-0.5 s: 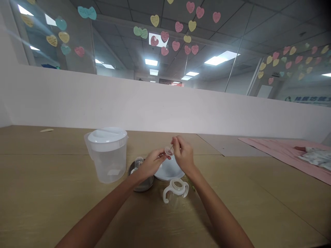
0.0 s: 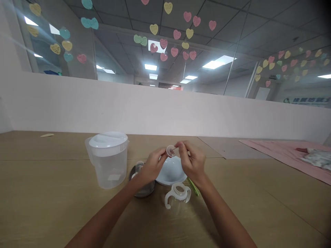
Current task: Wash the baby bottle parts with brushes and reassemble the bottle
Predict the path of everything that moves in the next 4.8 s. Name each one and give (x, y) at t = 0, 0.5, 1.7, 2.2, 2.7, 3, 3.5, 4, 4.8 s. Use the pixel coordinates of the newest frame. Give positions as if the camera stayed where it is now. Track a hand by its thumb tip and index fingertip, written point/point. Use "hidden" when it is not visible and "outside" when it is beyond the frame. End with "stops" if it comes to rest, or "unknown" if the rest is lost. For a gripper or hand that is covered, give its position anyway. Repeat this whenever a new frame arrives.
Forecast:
thin wire straw brush: (177, 147) (213, 139) (168, 170) stops
clear silicone nipple: (171, 151) (173, 157) (168, 163) (162, 169) (167, 161) (172, 172) hidden hidden (185, 167)
white screw collar ring: (134, 176) (134, 176) (134, 176) (138, 180) (143, 172) (147, 172) (171, 163) (170, 154) (187, 173)
left hand: (170, 153)/(174, 155) (169, 158)/(172, 162) (151, 171)/(147, 171) (138, 175)/(140, 175) (140, 168)/(141, 170) (146, 166)/(147, 169) (165, 159)/(168, 162) (168, 164)/(172, 168) (186, 194)/(187, 188)
right hand: (180, 145)/(176, 152) (244, 128)/(228, 136) (170, 168)/(168, 169) (166, 171)/(165, 173) (169, 164)/(167, 166) (176, 178)/(176, 179) (165, 170)/(161, 157) (165, 157)/(166, 155) (184, 168)/(181, 169)

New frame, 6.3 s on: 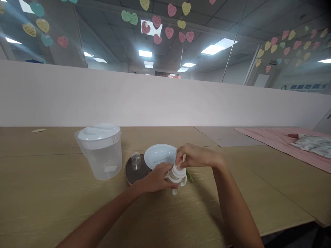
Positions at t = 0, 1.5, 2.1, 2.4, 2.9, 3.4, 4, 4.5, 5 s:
clear silicone nipple: (179, 166) hidden hidden (169, 171) hidden hidden hidden hidden (166, 175)
white screw collar ring: (179, 172) (173, 178) (169, 178) (171, 178) (171, 178) (171, 178) (166, 188) (167, 185) (165, 181)
clear bottle cap: (136, 161) (136, 161) (146, 152) (150, 147) (167, 169) (169, 164) (162, 177) (165, 170) (162, 159)
baby bottle with white handles: (176, 182) (172, 185) (169, 187) (169, 187) (169, 187) (169, 187) (165, 194) (166, 192) (164, 188)
weighted bottle straw: (175, 189) (171, 192) (168, 192) (168, 192) (168, 192) (168, 192) hidden hidden hidden
right hand: (181, 168)/(178, 169) (170, 167)/(166, 164) (166, 175)/(162, 166) (164, 169)/(165, 155) (174, 174)/(174, 166) (171, 173)/(167, 156) (163, 190)/(161, 176) (163, 183)/(160, 171) (163, 163)/(164, 158)

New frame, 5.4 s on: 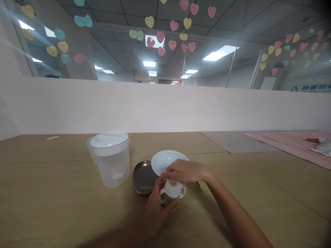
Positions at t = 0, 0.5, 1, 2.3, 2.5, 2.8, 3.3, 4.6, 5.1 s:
clear silicone nipple: (175, 182) (175, 180) (175, 178) (181, 142) (175, 145) (174, 146) (182, 141) (179, 149) hidden
white screw collar ring: (173, 187) (173, 188) (174, 183) (179, 145) (174, 147) (173, 148) (180, 144) (176, 150) (164, 166)
left hand: (176, 202)/(165, 177) (176, 198)/(171, 181) (176, 198)/(169, 176) (167, 161)/(164, 151) (178, 163)/(175, 144) (175, 166)/(170, 142) (176, 169)/(168, 175) (181, 159)/(181, 146) (168, 167)/(164, 162)
right hand: (165, 177)/(172, 183) (177, 193)/(164, 192) (180, 175)/(175, 177) (183, 138)/(183, 139) (177, 142)/(179, 143) (176, 142)/(179, 143) (183, 135)/(185, 137) (178, 140)/(176, 143) (176, 157)/(174, 153)

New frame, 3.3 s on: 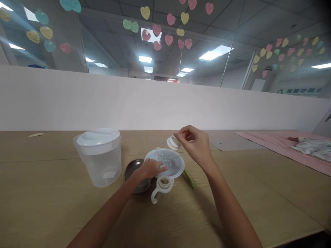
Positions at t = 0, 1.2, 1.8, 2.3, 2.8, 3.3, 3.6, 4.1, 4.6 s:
clear silicone nipple: (175, 140) (172, 148) hidden hidden hidden hidden hidden hidden hidden
white screw collar ring: (173, 143) (169, 149) (157, 164) (158, 169) stops
clear pitcher with white lid: (101, 157) (101, 157) (101, 157) (101, 157) (115, 152) (125, 149) (126, 147) (125, 142) (131, 145)
left hand: (169, 167)/(160, 173) (174, 158)/(174, 145) (161, 165)/(158, 160) (147, 146)/(147, 139) unknown
right hand: (177, 134)/(179, 136) (171, 139)/(169, 141) (169, 155)/(167, 151) (179, 145)/(177, 143) (198, 162)/(197, 163) (198, 162)/(197, 162) (196, 162)/(194, 163) (183, 157)/(182, 158) (185, 157)/(184, 158)

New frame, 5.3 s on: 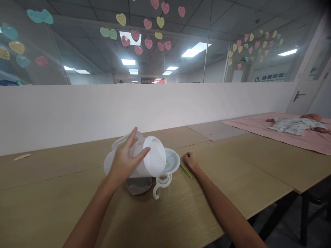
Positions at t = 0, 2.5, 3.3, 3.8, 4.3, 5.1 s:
clear pitcher with white lid: (136, 157) (105, 169) stops
yellow sponge brush with green handle: (186, 170) (187, 148) (174, 145) (172, 146) (171, 146) (168, 155)
weighted bottle straw: hidden hidden (160, 160) (164, 159) (163, 158) (151, 149)
left hand: (147, 148)/(134, 127) (80, 140)/(70, 131) (160, 158)/(160, 154) (162, 149)/(162, 147) (155, 144)/(157, 143) (143, 143)/(144, 143)
right hand: (186, 156)/(185, 157) (190, 154)/(189, 155) (181, 153)/(178, 151) (178, 154)/(175, 154) (178, 155)/(175, 153) (177, 158)/(175, 159)

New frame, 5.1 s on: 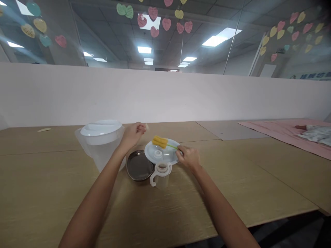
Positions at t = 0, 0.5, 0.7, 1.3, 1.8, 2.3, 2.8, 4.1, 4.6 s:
clear silicone nipple: hidden hidden hidden hidden (161, 141) (149, 136) (141, 154) hidden hidden
yellow sponge brush with green handle: (170, 145) (175, 140) stops
weighted bottle straw: (146, 129) (133, 167) (133, 166) stops
left hand: (146, 129)/(146, 129) (152, 146)/(146, 148) (165, 148)/(166, 148) (164, 153)/(166, 153) (160, 137)/(157, 132) (147, 134)/(149, 132) (139, 150)/(141, 146) (148, 143)/(148, 145) (165, 152)/(166, 144)

